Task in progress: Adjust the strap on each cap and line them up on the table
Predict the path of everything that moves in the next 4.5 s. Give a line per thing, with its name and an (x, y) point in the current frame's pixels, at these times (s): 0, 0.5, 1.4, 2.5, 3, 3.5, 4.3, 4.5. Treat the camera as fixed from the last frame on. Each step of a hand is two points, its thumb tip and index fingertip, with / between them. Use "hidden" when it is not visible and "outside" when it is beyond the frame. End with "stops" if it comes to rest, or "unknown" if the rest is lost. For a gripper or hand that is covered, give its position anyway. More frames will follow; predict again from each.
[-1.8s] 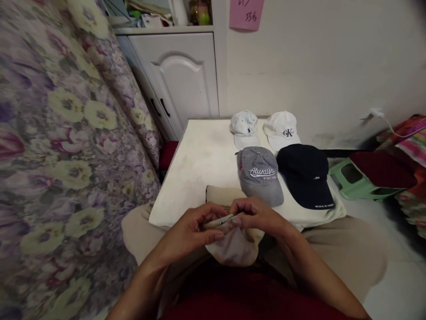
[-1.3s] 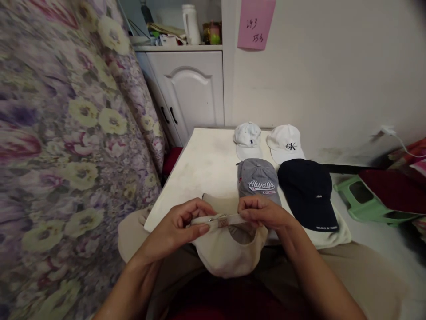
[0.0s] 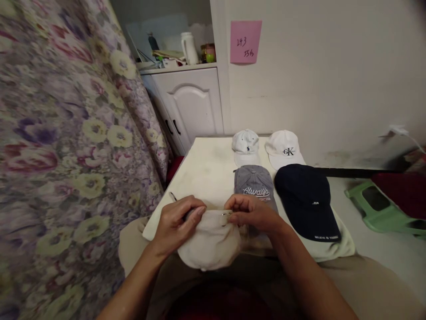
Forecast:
beige baseball cap: (210, 236) (216, 233) stops
left hand: (202, 208)/(205, 210) (218, 223)/(221, 212) (223, 220)/(223, 212) (224, 220)/(225, 210) (224, 219)/(226, 207) (224, 216)/(225, 207) (224, 216)/(223, 209) (224, 215)/(223, 209)
right hand: (228, 222)/(227, 215) (226, 214)/(225, 211) (226, 214)/(224, 210) (226, 217)/(228, 216) (227, 214)/(229, 216) (227, 215)/(228, 215) (231, 209)/(229, 210) (231, 209)/(227, 209)

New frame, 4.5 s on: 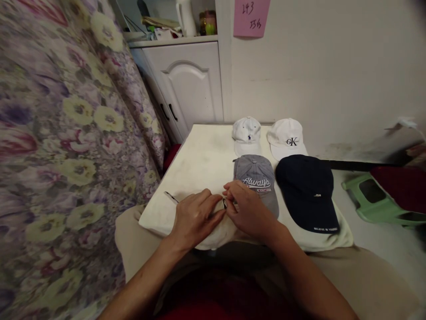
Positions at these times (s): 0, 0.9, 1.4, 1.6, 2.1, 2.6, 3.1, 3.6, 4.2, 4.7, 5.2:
left hand: (222, 207)/(221, 200) (224, 208)/(221, 199) (220, 205)/(217, 202) (221, 207)/(218, 200) (222, 205)/(220, 199) (223, 207)/(223, 202) (225, 209)/(222, 198) (221, 203)/(220, 210) (220, 198)/(216, 209) stops
right hand: (229, 200)/(225, 201) (227, 201)/(225, 203) (225, 205)/(225, 203) (225, 203)/(225, 203) (225, 202)/(225, 201) (230, 205)/(229, 206) (225, 204)/(229, 201) stops

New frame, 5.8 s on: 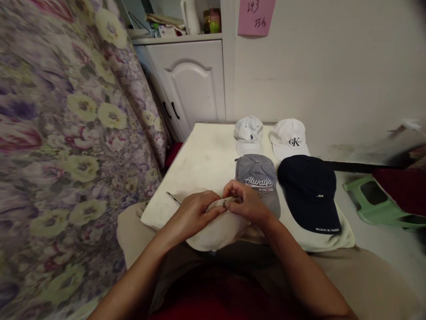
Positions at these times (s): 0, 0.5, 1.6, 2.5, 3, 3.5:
beige baseball cap: (215, 226) (204, 228) (179, 261) (200, 221) (195, 221) (189, 223)
left hand: (224, 207)/(222, 210) (217, 215)/(214, 222) (151, 201)/(160, 203) (182, 180)/(191, 186) (174, 186)/(183, 185) (173, 188)/(183, 192)
right hand: (226, 206)/(226, 199) (217, 216)/(216, 207) (228, 219)/(225, 215) (236, 211)/(229, 202) (224, 193)/(221, 190) (219, 198)/(214, 199)

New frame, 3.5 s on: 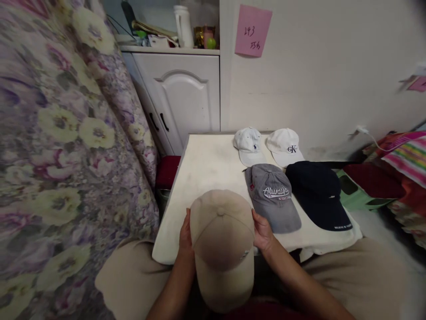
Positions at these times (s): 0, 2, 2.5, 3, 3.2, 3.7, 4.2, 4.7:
beige baseball cap: (223, 248) (226, 254) (227, 259) (228, 253) (228, 246) (225, 221) (219, 153) (221, 165)
left hand: (195, 210)/(205, 212) (207, 229)/(204, 216) unknown
right hand: (250, 213)/(241, 215) (247, 204)/(233, 209) (257, 229)/(244, 232) (257, 265)/(243, 247) (257, 259)/(243, 242) (255, 236)/(240, 226) (249, 235)/(238, 229) (248, 242)/(236, 235)

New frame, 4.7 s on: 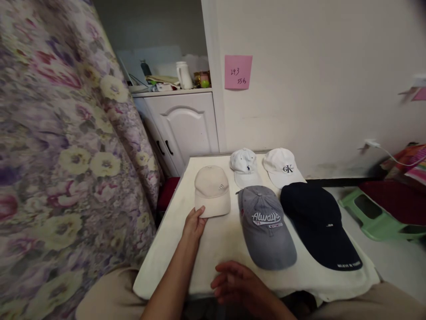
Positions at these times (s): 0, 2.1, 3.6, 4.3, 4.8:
left hand: (206, 207)/(201, 198) (208, 216)/(204, 217) (221, 242)/(223, 244) (222, 244)/(226, 245) (221, 243)/(225, 247)

